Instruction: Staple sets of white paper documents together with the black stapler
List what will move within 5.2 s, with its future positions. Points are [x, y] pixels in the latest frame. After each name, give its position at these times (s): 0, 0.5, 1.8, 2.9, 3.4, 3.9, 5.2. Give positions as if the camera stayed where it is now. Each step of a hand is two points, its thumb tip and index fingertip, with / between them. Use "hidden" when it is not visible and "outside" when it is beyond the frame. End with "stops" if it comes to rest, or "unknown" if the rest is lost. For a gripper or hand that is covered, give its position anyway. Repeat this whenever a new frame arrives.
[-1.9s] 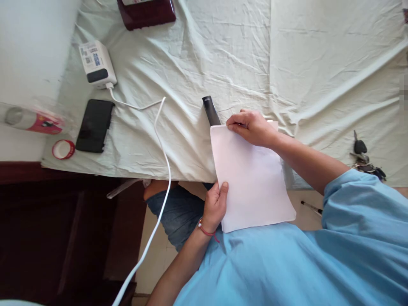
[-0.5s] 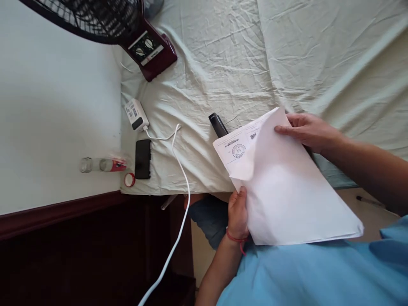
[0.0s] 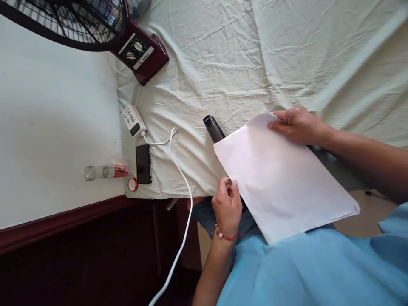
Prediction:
stack of white paper sheets: [282, 179] [284, 181] [278, 162] [240, 141] [254, 149] [255, 148] [256, 140]
left hand: [236, 180]/[232, 184] [217, 150]/[211, 149] [222, 162]/[212, 146] [220, 167]/[226, 172] [230, 171]/[234, 177] [232, 171]/[232, 181] [230, 182]/[234, 192]
right hand: [267, 126]/[280, 131] [267, 130]/[275, 137] [273, 123]/[275, 129] [264, 131]/[264, 124] [267, 121]/[276, 85] [270, 112]/[272, 116] [273, 115]/[273, 111]

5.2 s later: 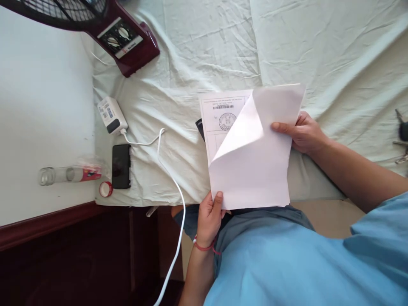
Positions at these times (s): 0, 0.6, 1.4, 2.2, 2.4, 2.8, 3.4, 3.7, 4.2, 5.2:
stack of white paper sheets: [251, 149] [235, 140] [247, 134] [247, 136] [248, 135] [254, 134] [249, 136] [248, 135] [248, 135] [252, 133]
left hand: [222, 190]/[225, 200] [213, 188]/[217, 194] [225, 186]/[222, 194] [233, 191]/[225, 199] [225, 188]/[225, 199] [230, 188]/[228, 188] [220, 193]/[230, 187] [228, 186]/[228, 189] [222, 185]/[225, 191] [228, 187]/[226, 189]
right hand: [269, 126]/[268, 121] [265, 126]/[263, 124] [271, 116]/[268, 112] [271, 119]/[270, 114] [270, 118]/[271, 116] [272, 117]/[269, 111] stops

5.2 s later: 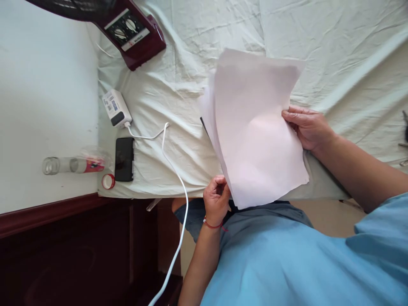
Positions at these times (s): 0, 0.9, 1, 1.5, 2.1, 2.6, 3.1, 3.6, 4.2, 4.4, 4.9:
stack of white paper sheets: [256, 129] [254, 131] [254, 132] [255, 131] [259, 135] [252, 134] [255, 139] [249, 139] [253, 145] [253, 141] [251, 140]
left hand: [231, 183]/[229, 185] [231, 187]/[234, 184] [232, 184]/[234, 186] [226, 181]/[229, 191] [233, 185]/[225, 187] [235, 185]/[237, 184] [238, 193]/[235, 176] [233, 187]/[229, 181] [217, 172]/[222, 165] [214, 168]/[222, 166] [222, 161]/[228, 160]
right hand: [277, 116]/[274, 109] [275, 116]/[273, 109] [275, 116]/[272, 109] [277, 116]/[273, 110] [277, 116]/[275, 110] [277, 115]/[274, 111] [276, 115]/[274, 112] [274, 113]/[270, 113] [272, 117]/[286, 128] [273, 115]/[289, 126] [271, 119]/[281, 125]

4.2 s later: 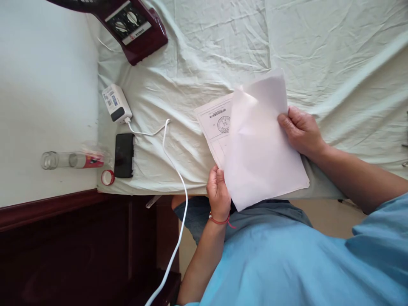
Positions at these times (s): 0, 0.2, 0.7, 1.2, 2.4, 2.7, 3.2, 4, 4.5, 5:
stack of white paper sheets: [254, 143] [255, 139] [253, 138] [255, 138] [262, 164] [263, 166] [267, 172] [268, 177] [267, 167] [270, 163]
left hand: [218, 170]/[223, 163] [215, 166]/[223, 164] [224, 159]/[229, 158] [222, 163]/[230, 165] [217, 153]/[222, 156] [216, 155]/[219, 156] [225, 155]/[221, 157] [227, 155]/[225, 150] [215, 147]/[210, 142] [216, 147]/[208, 139]
right hand: [275, 115]/[289, 126] [276, 113]/[291, 125] [274, 118]/[283, 124] [277, 116]/[270, 118] [271, 121]/[283, 133] [273, 119]/[285, 130] [269, 125]/[264, 118] [267, 131]/[267, 135] [269, 130]/[267, 125] [275, 126]/[275, 115]

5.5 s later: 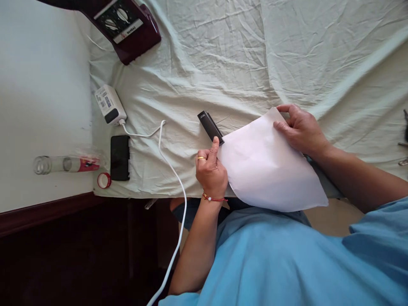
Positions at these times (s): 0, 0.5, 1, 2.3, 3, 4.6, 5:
stack of white paper sheets: [269, 164] [269, 174] [257, 155] [254, 149] [327, 206] [247, 156] [250, 150]
left hand: [212, 157]/[217, 138] [216, 158]/[197, 144] [231, 176]/[232, 177] [227, 171]/[224, 178] [212, 183]/[219, 178] [204, 163]/[173, 146] [224, 169]/[221, 181]
right hand: [273, 125]/[272, 114] [263, 142]/[265, 147] [276, 115]/[274, 118] [268, 135]/[271, 136] [332, 127]/[311, 130] [266, 142]/[275, 135] [267, 127]/[277, 130]

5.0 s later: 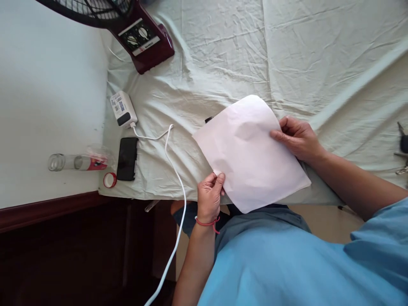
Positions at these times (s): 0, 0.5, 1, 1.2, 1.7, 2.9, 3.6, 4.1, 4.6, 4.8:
left hand: [226, 171]/[223, 184] [220, 169]/[213, 184] [211, 171]/[199, 167] [212, 170]/[210, 171] [211, 171]/[214, 170] [216, 172]/[195, 169] [210, 172]/[213, 170] [221, 173]/[213, 181] [210, 171]/[207, 180] [211, 171]/[207, 180]
right hand: [267, 133]/[277, 136] [266, 133]/[277, 135] [272, 125]/[281, 135] [270, 127]/[282, 137] [268, 130]/[282, 138] [270, 126]/[278, 128] [272, 125]/[278, 127] [272, 123]/[279, 127] unknown

